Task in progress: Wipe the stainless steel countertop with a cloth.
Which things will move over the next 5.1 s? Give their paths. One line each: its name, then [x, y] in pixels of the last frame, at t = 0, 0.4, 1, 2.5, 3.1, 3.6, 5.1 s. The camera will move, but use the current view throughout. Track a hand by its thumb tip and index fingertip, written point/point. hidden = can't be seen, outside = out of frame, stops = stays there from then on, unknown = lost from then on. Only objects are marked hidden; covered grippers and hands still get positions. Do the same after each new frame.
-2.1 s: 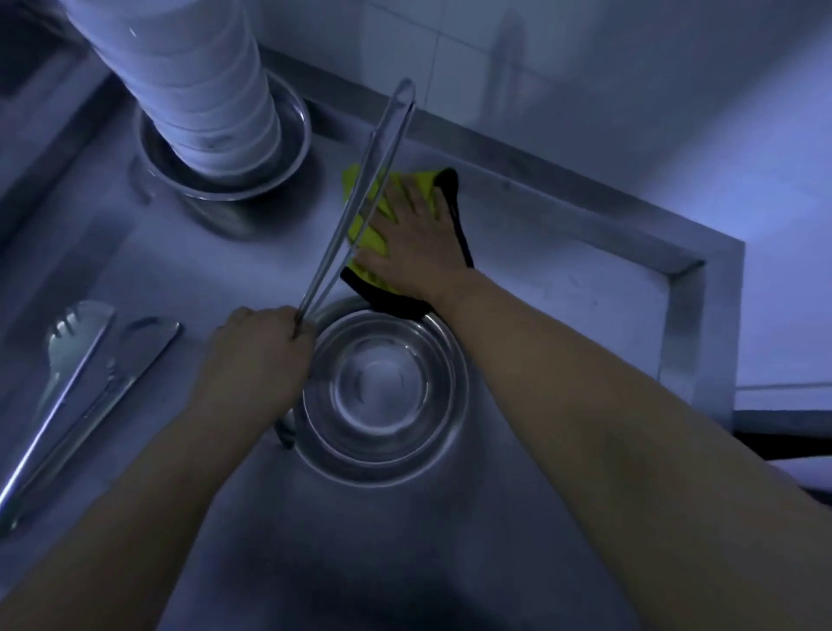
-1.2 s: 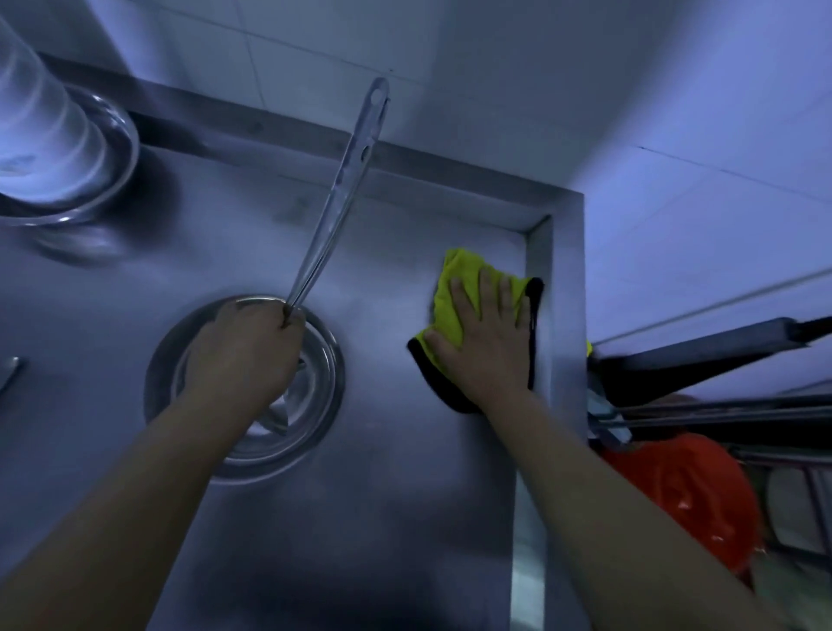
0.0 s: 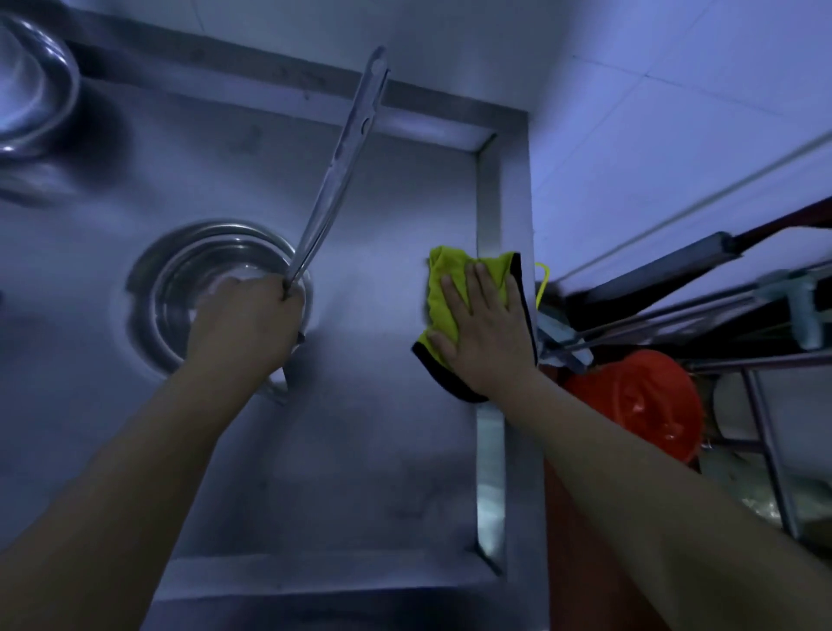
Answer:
yellow cloth with black trim: [473, 319] [465, 508] [144, 560] [422, 427] [399, 469] [349, 376] [443, 176]
bunch of steel ladles: [318, 228] [260, 315] outside [73, 388] outside [8, 370] [8, 370]
left hand: [289, 281]/[286, 309] [201, 408]/[188, 434] outside [14, 442]/outside outside [80, 442]/[45, 389] [293, 358]/[277, 338]
right hand: [433, 329]/[448, 278] [431, 533]/[447, 465] [44, 622]/[86, 526] [374, 444]/[402, 385] [342, 490]/[379, 426] [298, 402]/[312, 335] [404, 187]/[415, 141]

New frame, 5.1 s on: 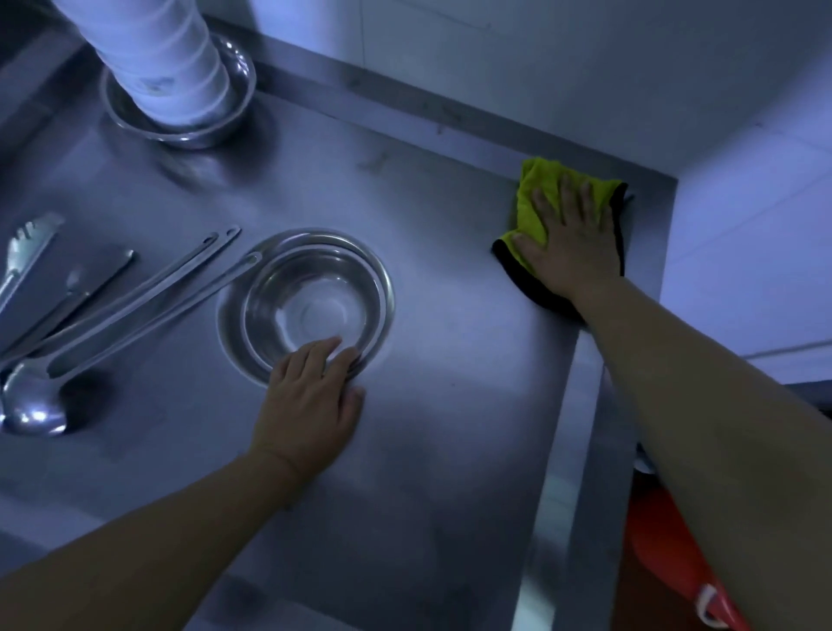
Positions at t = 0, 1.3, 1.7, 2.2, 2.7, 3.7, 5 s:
yellow cloth with black trim: [562, 232] outside [68, 503] [115, 418] [121, 412] outside [157, 546]
bunch of steel ladles: [123, 319] [123, 319] [123, 319] [123, 319] [102, 291] outside [50, 282]
steel serving tongs: [39, 293] [39, 293] [39, 293] [39, 293] [87, 276] outside [47, 295]
left hand: [355, 385]/[346, 359] outside outside [68, 373]/outside [6, 312]/[2, 298] outside outside
right hand: [515, 235]/[539, 191] outside/[217, 619] [54, 485]/[115, 411] [87, 430]/[150, 361] [92, 425]/[149, 357] outside/[25, 217] [242, 505]/[283, 482]

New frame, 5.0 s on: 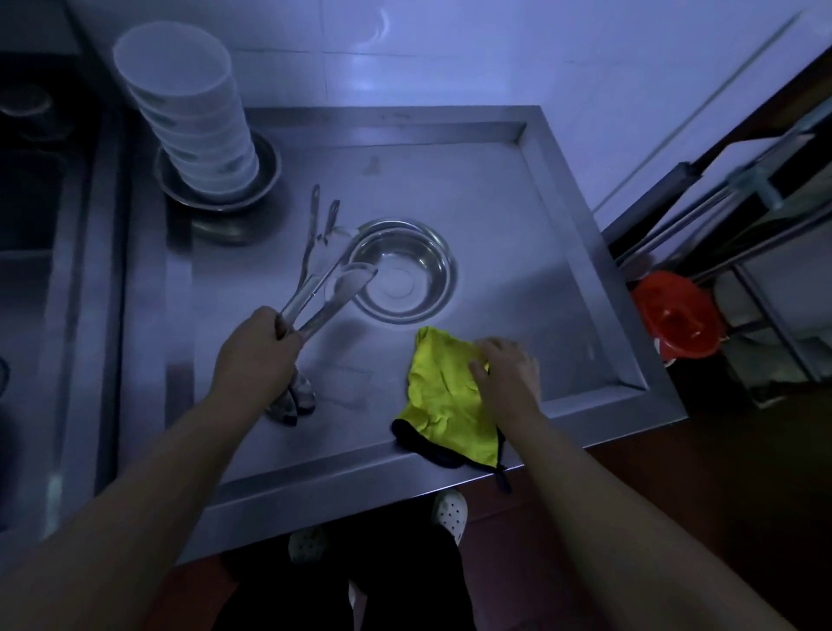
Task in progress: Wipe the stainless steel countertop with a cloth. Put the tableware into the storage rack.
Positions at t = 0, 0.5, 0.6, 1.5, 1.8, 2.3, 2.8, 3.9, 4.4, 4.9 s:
yellow cloth with black trim: [450, 398] [518, 385] [560, 380] [646, 394] [646, 394] hidden hidden hidden hidden hidden
bunch of steel ladles: [303, 297] [408, 297] [440, 298] [457, 299] [320, 390] outside hidden hidden hidden hidden
steel serving tongs: [312, 302] [402, 301] [432, 302] [439, 303] [307, 371] outside hidden hidden hidden hidden
left hand: [297, 328]/[281, 342] [420, 321]/[413, 334] [454, 322]/[449, 334] [475, 330]/[475, 350] [339, 445]/[342, 484] outside unknown
right hand: [470, 359]/[477, 342] [550, 354]/[570, 356] [593, 359]/[608, 364] [634, 308]/[634, 314] [532, 319]/[538, 333] outside unknown

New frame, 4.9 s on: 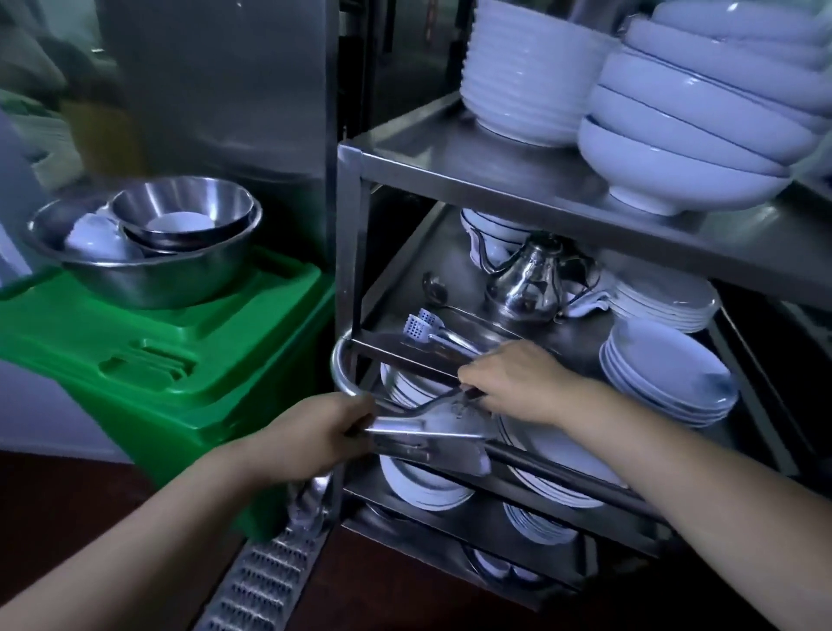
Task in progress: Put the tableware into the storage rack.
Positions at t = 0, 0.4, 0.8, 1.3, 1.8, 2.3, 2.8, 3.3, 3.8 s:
bunch of steel ladles: [387, 416] [380, 371] [433, 360] [512, 353] [483, 309] [479, 321] [478, 316] [479, 323] [479, 323]
steel serving tongs: [406, 435] [390, 379] [440, 345] [413, 289] [378, 302] [381, 305] [415, 299] [481, 291] [512, 311]
left hand: [374, 438]/[360, 428] [362, 386]/[362, 380] [407, 337]/[409, 348] [404, 299]/[395, 308] [370, 324]/[374, 331] [370, 326]/[373, 338] [408, 317]/[411, 325] [470, 308]/[472, 324] [426, 316]/[425, 308]
right hand: [477, 395]/[472, 385] [469, 370]/[476, 365] [511, 364]/[536, 361] [588, 369]/[609, 367] [528, 337]/[544, 344] [525, 354]/[531, 340] [513, 328]/[511, 321] [484, 303]/[486, 318] [505, 282]/[519, 295]

